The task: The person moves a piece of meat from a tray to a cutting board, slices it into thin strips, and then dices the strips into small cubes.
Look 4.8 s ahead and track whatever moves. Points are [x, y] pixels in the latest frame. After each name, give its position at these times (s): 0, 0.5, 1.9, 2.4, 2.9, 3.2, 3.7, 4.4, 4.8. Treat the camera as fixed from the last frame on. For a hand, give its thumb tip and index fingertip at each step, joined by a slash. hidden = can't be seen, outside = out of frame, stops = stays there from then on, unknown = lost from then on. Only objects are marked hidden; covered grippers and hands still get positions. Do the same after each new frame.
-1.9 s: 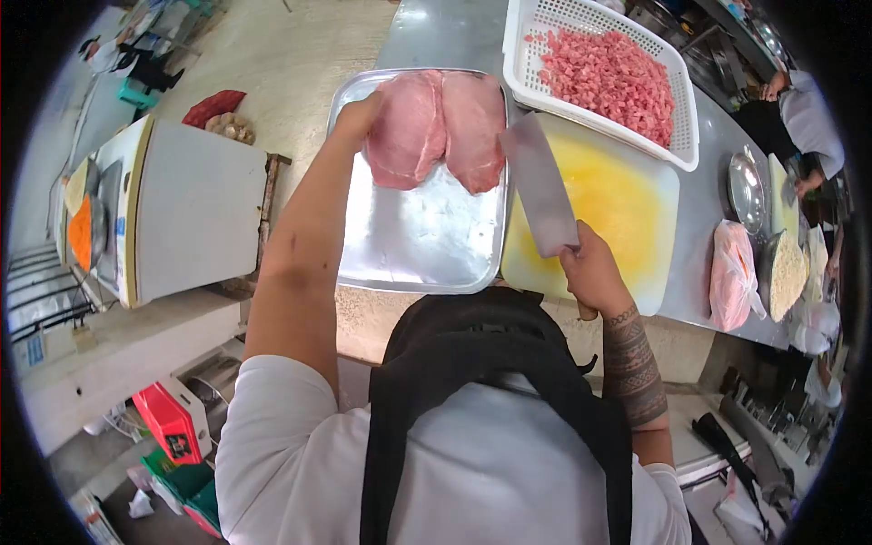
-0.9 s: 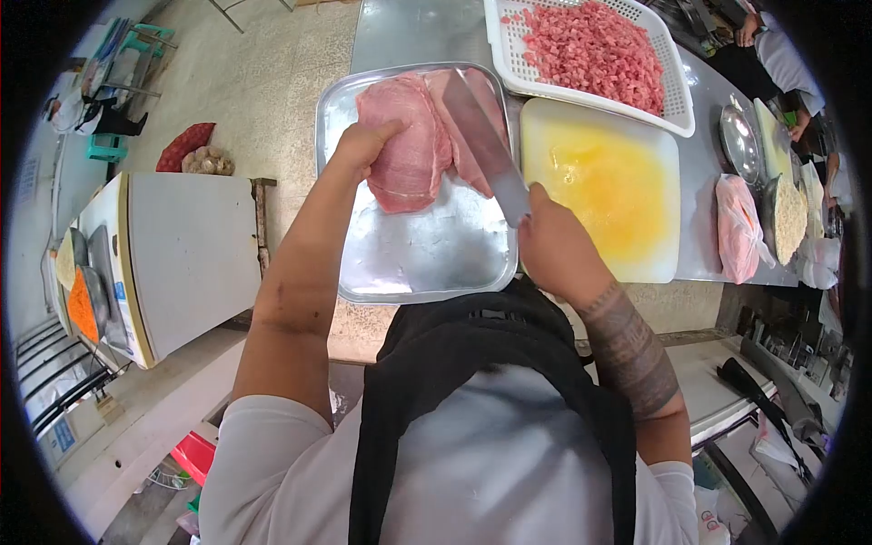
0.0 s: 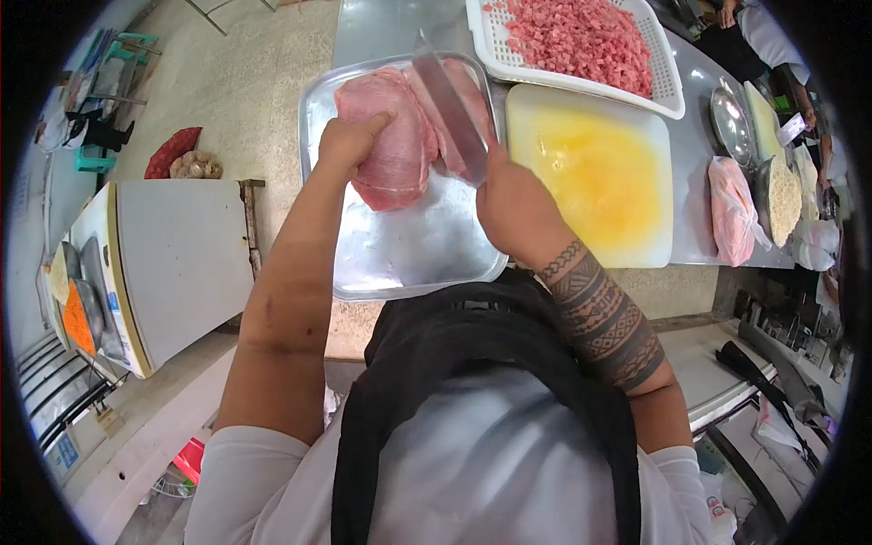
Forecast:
steel cleaver: [452, 116] [417, 103] [661, 209] [657, 191] [643, 192] [646, 193] [652, 192] [619, 162] [634, 197]
large slab of raw pork: [387, 139] [383, 139] [604, 191] [601, 187] [600, 198] [616, 210] [613, 208] stops
left hand: [388, 114]/[360, 127] [399, 120]/[344, 121] [587, 181]/[552, 155] [591, 146]/[585, 123] [589, 157]/[577, 128] [605, 173]/[602, 149] [609, 176]/[609, 152] [609, 175]/[604, 152] [601, 167]/[593, 146]
right hand: [492, 185]/[494, 162] [439, 159]/[440, 148] [665, 289]/[673, 260] [661, 264]/[666, 246] [666, 263]/[668, 247] [670, 259]/[671, 242] [682, 264]/[681, 249] [649, 227]/[646, 214] [664, 268]/[665, 258]

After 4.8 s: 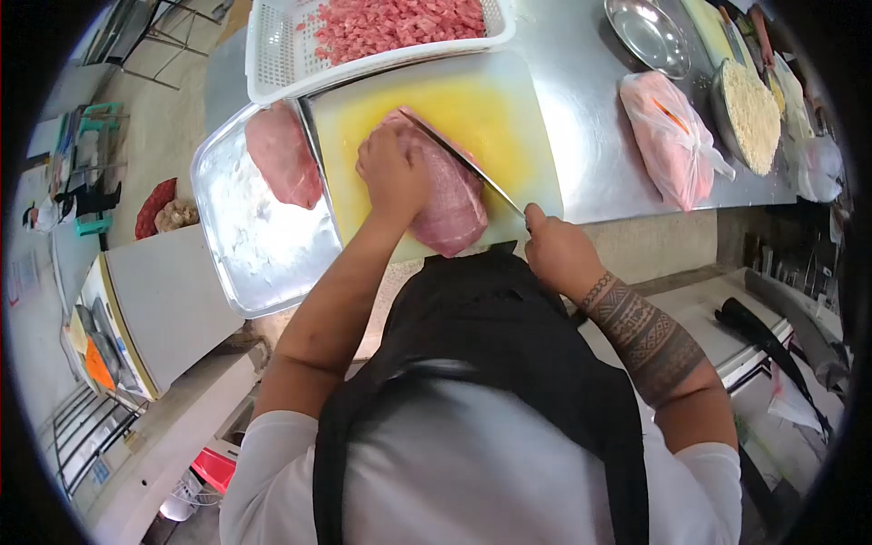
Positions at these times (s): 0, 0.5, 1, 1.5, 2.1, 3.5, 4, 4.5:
steel cleaver: [466, 162] [470, 165] [451, 155] [434, 145] [455, 166] [562, 195] [485, 150] [447, 159]
left hand: [411, 144]/[399, 125] [374, 60]/[367, 48] [374, 28]/[388, 37] [378, 54]/[380, 82] [433, 74]/[415, 91] [448, 151]/[470, 125] [393, 141]/[386, 122] [407, 156]/[392, 124]
right hand: [536, 238]/[536, 224] [534, 238]/[536, 225] [524, 234]/[527, 220] [498, 213]/[498, 198] [519, 240]/[520, 226] [590, 283]/[592, 270] [540, 238]/[543, 211] [507, 219]/[504, 196]

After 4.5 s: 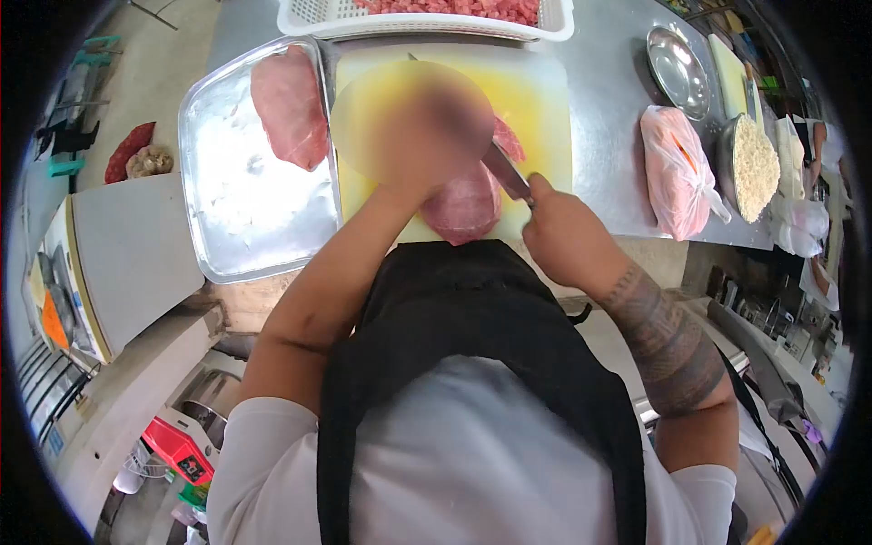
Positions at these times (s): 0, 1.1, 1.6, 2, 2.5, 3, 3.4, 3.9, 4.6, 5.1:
steel cleaver: [485, 147] [467, 137] [481, 153] [467, 140] [455, 137] [490, 178] [483, 154] [467, 144] [457, 140] [470, 160]
left hand: [435, 134]/[428, 96] [438, 127]/[431, 108] [428, 15]/[437, 23] [433, 28]/[430, 54] [427, 29]/[413, 55] [473, 67]/[460, 93] [450, 14]/[444, 43] [432, 30]/[424, 55] [411, 26]/[404, 46] [450, 47]/[433, 67]
right hand: [535, 219]/[535, 196] [518, 225]/[521, 205] [539, 243]/[545, 231] [527, 232]/[532, 215] [504, 213]/[506, 201] [538, 260]/[543, 246] [536, 247]/[544, 234] [522, 227]/[529, 212] [508, 214]/[509, 198] [514, 244]/[518, 231]

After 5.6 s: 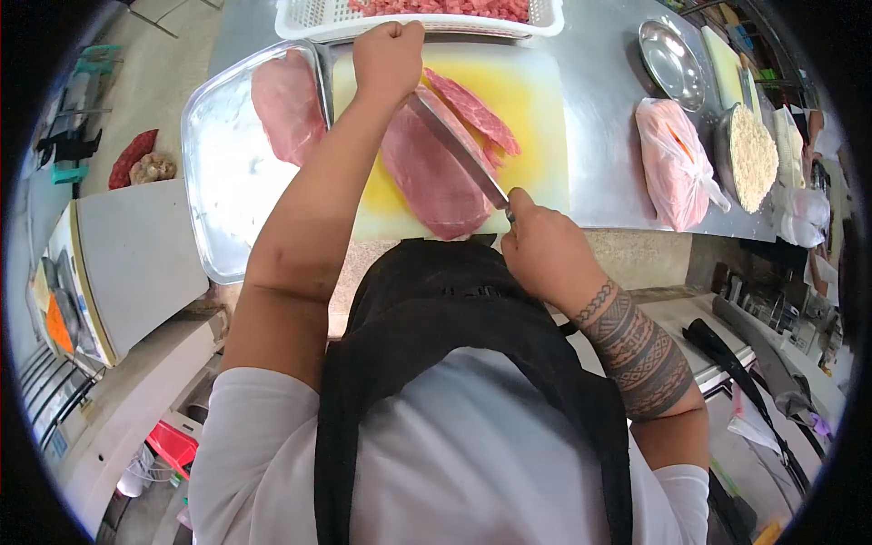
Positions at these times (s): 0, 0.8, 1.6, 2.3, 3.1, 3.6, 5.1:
steel cleaver: [455, 150] [426, 123] [463, 165] [492, 156] [476, 152] [428, 125] [424, 132]
left hand: [420, 26]/[415, 53] [386, 19]/[381, 39] [416, 60]/[405, 63] [409, 101]/[403, 97] [423, 32]/[418, 64] [370, 26]/[370, 53] [364, 68]/[348, 72]
right hand: [515, 233]/[521, 218] [474, 186]/[479, 173] [516, 244]/[521, 231] [553, 251]/[560, 240] [543, 230]/[546, 218] [494, 196]/[495, 183] [485, 202]/[489, 194]

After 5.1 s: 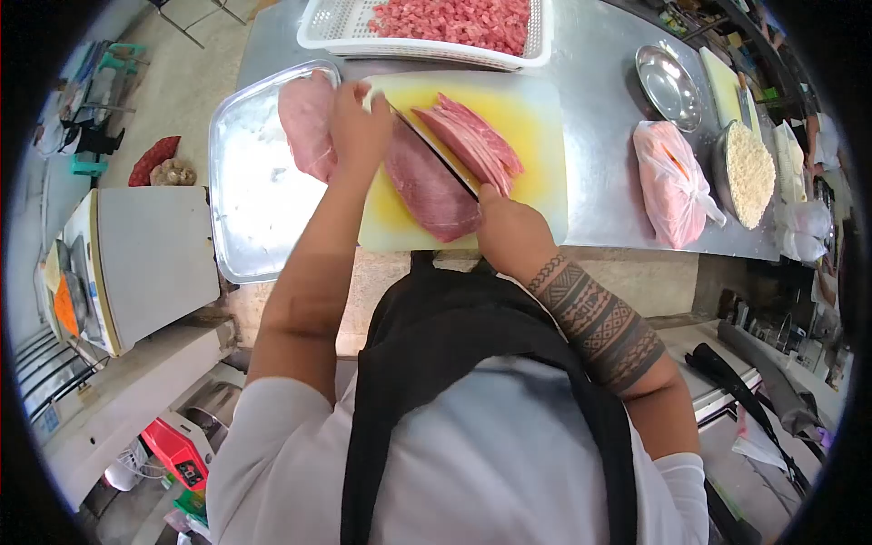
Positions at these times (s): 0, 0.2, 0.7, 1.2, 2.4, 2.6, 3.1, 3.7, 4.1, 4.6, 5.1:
steel cleaver: [433, 150] [435, 150] [456, 173] [420, 132] [458, 150] [441, 155] [437, 151] [424, 146] [424, 149] [451, 181] [460, 189]
left hand: [382, 90]/[368, 93] [433, 178]/[410, 136] [436, 183]/[407, 128] [434, 181]/[406, 124] [370, 47]/[382, 55] [392, 38]/[406, 60] [396, 51]/[395, 76] [390, 58]/[386, 80] [368, 78]/[360, 82] [428, 189]/[413, 143] [429, 190]/[412, 144]
right hand: [487, 215]/[491, 208] [491, 218]/[494, 212] [519, 257]/[520, 244] [477, 200]/[475, 187] [513, 241]/[520, 226] [500, 227]/[505, 212] [493, 217]/[496, 202] [471, 209]/[473, 199] [471, 211]/[474, 201] [508, 255]/[511, 239] [515, 263]/[517, 251]

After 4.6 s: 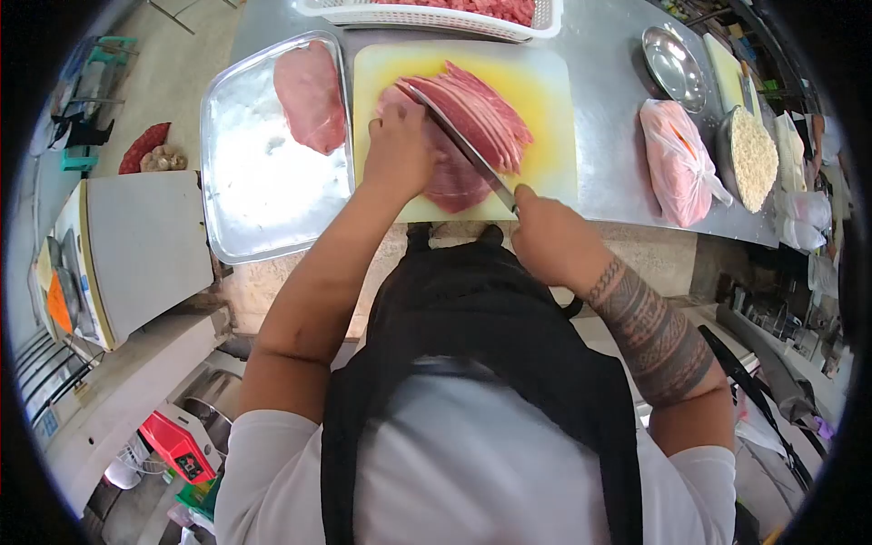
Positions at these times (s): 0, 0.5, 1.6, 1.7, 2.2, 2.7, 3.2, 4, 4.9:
steel cleaver: [462, 147] [469, 157] [447, 133] [440, 124] [446, 139] [436, 125] [431, 123] [422, 107] [460, 135]
left hand: [435, 157]/[420, 109] [436, 158]/[418, 111] [411, 28]/[400, 56] [407, 31]/[398, 57] [409, 38]/[400, 60] [433, 152]/[401, 109] [426, 157]/[391, 88] [433, 165]/[405, 106] [457, 205]/[431, 144]
right hand: [523, 224]/[526, 208] [527, 234]/[529, 222] [508, 209]/[512, 195] [498, 198]/[501, 183] [490, 205]/[494, 194] [482, 206]/[491, 196] [480, 204]/[488, 193] [481, 179]/[481, 167] [508, 202]/[507, 171]

